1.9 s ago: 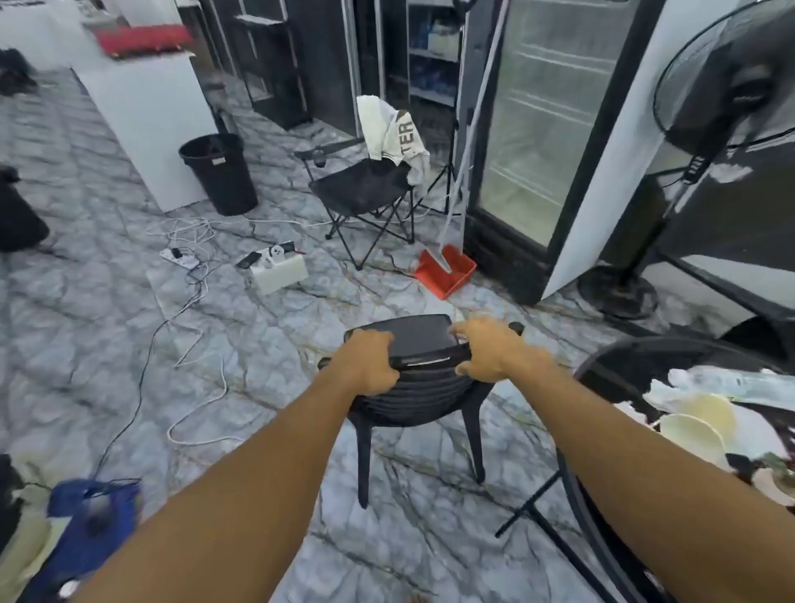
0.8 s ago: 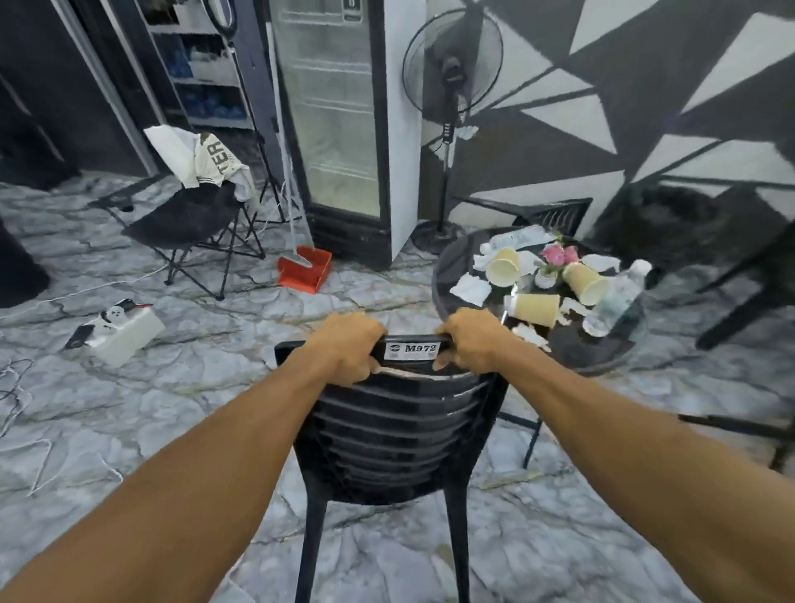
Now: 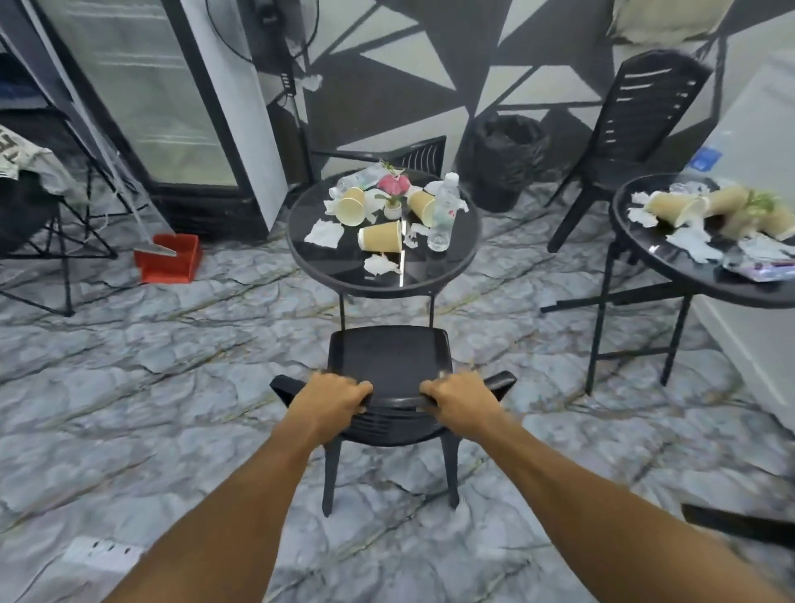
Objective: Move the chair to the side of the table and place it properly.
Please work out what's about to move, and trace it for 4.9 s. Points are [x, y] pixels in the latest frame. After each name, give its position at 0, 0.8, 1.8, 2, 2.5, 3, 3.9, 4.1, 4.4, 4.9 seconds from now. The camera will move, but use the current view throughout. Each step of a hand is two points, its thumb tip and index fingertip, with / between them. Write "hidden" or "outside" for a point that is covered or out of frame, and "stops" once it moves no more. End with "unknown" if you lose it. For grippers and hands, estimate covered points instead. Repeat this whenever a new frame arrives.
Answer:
black plastic chair: [390, 398] [380, 407] [407, 310] stops
black plastic chair: [404, 159] [404, 159] [404, 159] [404, 159] [404, 159] [404, 159] [389, 147] [388, 170] [386, 187] [377, 165]
left hand: [360, 397]/[355, 392] [426, 422]/[405, 379] [595, 239]/[588, 218] [577, 203]/[568, 188] [531, 133]/[524, 126] [483, 86]/[475, 82] [418, 105]/[411, 106] [418, 129]/[412, 127] [416, 145]/[414, 143] [399, 121]/[401, 122]
right hand: [417, 399]/[429, 394] [465, 416]/[453, 378] [660, 236]/[652, 229] [621, 198]/[616, 190] [561, 129]/[555, 126] [502, 78]/[498, 80] [428, 102]/[424, 104] [430, 122]/[426, 124] [435, 139]/[430, 138] [426, 108]/[419, 112]

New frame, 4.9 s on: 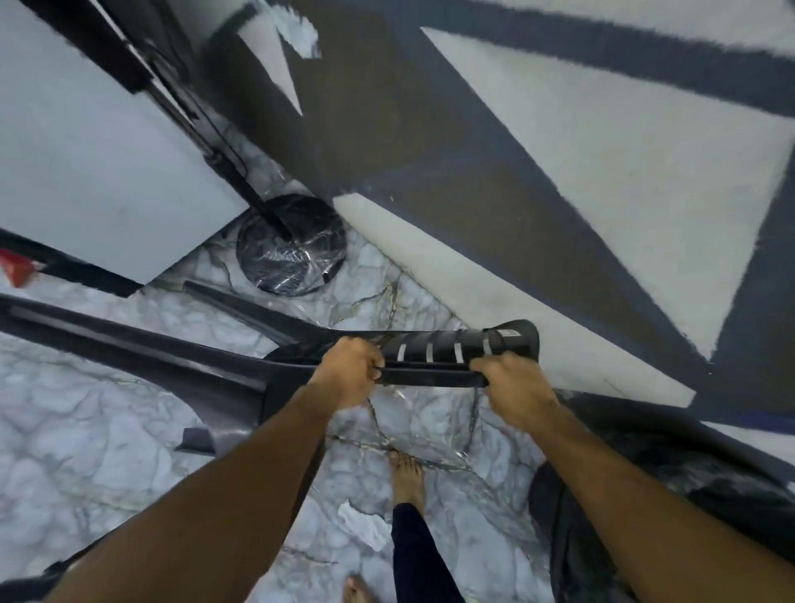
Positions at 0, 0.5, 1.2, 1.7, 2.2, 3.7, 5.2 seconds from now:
black plastic chair: [286, 385] [159, 436] outside [5, 568] [24, 548] outside hidden
left hand: [367, 374]/[378, 373] [169, 437]/[181, 408] unknown
right hand: [497, 383]/[471, 367] [287, 475]/[280, 435] unknown

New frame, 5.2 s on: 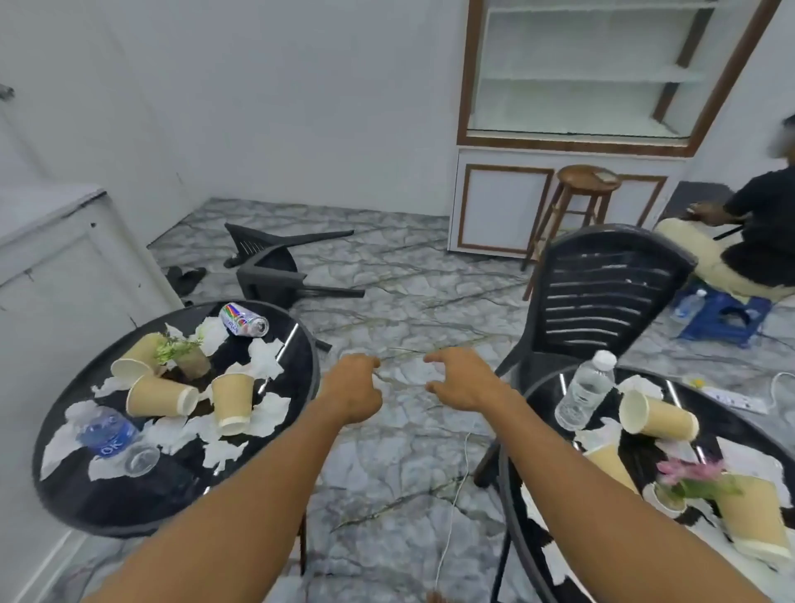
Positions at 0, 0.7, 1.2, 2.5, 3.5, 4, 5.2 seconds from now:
black plastic chair: [273, 267] [273, 267] [273, 267] [280, 254] [282, 272] [275, 259] [317, 294]
left hand: [377, 390]/[377, 360] [350, 233]/[349, 223] [332, 193]/[330, 191] [237, 183]/[234, 186] [222, 206]/[223, 204] [229, 166]/[216, 159] [294, 162]/[289, 164]
right hand: [427, 384]/[426, 355] [381, 230]/[380, 220] [360, 183]/[356, 178] [240, 178]/[235, 180] [226, 208]/[214, 209] [213, 171]/[205, 175] [269, 166]/[260, 169]

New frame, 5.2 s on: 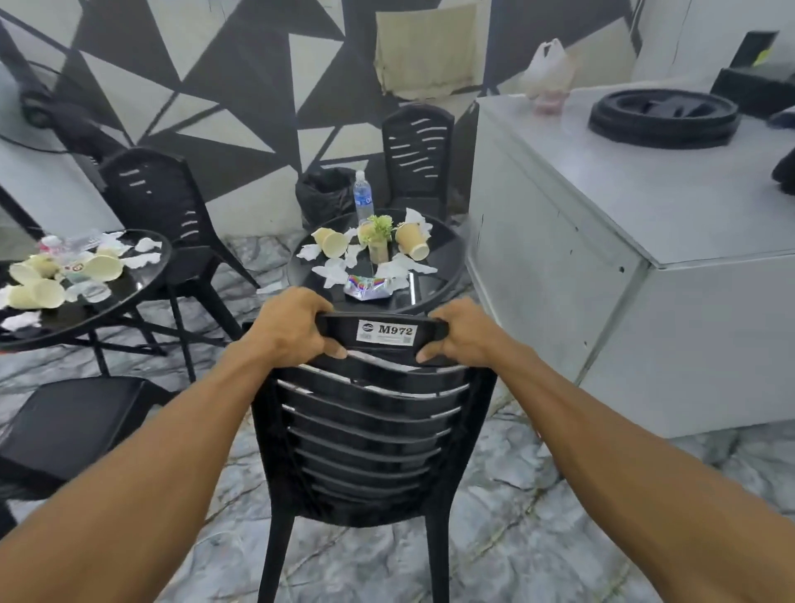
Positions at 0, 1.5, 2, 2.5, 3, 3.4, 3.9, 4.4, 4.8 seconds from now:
black plastic chair: [370, 441] [414, 430] stops
black plastic chair: [417, 168] [417, 168] [417, 168] [417, 168] [417, 168] [417, 168] [417, 168] [405, 165] [401, 162]
left hand: [347, 356]/[340, 327] [312, 381]/[301, 357] [193, 296]/[202, 283] [205, 224]/[216, 212] [240, 169]/[250, 165] [284, 135]/[292, 132] [341, 109]/[350, 106] [381, 109]/[389, 106] [385, 105]/[386, 105]
right hand: [419, 362]/[421, 337] [329, 363]/[338, 359] [242, 275]/[250, 270] [231, 216]/[238, 213] [265, 160]/[267, 161] [300, 129]/[302, 131] [352, 112]/[360, 111] [382, 109]/[393, 109] [389, 105]/[400, 112]

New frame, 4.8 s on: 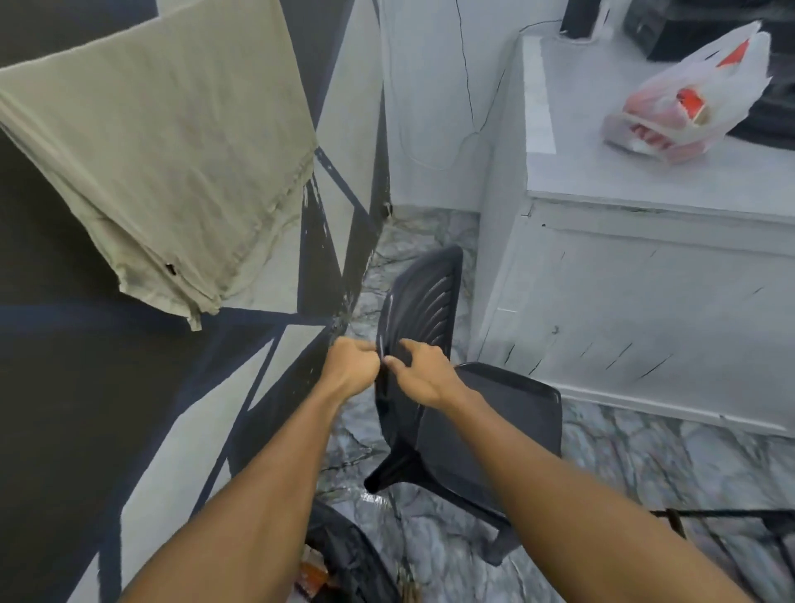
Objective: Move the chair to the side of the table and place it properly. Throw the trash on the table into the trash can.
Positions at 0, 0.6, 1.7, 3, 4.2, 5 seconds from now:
black plastic chair: [441, 404] [545, 453] outside [632, 596] stops
water bottle with blue label: outside outside outside outside outside [705, 577]
left hand: [368, 367]/[388, 364] [618, 341]/[620, 341] [675, 595]/outside outside outside outside
right hand: [386, 356]/[405, 337] [618, 430]/[604, 411] outside outside outside outside/[737, 529]

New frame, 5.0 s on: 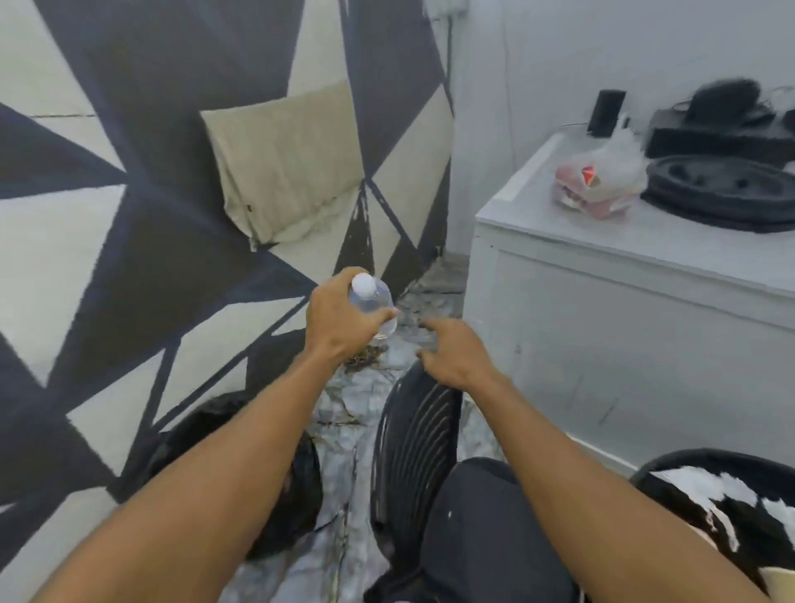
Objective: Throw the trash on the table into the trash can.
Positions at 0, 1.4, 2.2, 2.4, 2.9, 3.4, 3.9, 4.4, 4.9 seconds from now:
brown paper cup: outside outside outside outside outside outside [642, 471] [325, 380] [185, 425]
brown paper cup: outside outside outside outside outside outside [727, 541] [366, 386] [234, 407]
left hand: [396, 310]/[374, 285] [332, 366]/[329, 344] outside outside outside outside [673, 540]/[677, 443] [313, 433]/[310, 348] [176, 447]/[166, 387]
right hand: [420, 352]/[420, 324] [349, 369]/[353, 352] outside outside outside outside [709, 587]/[772, 522] [344, 441]/[370, 356] [219, 433]/[227, 368]

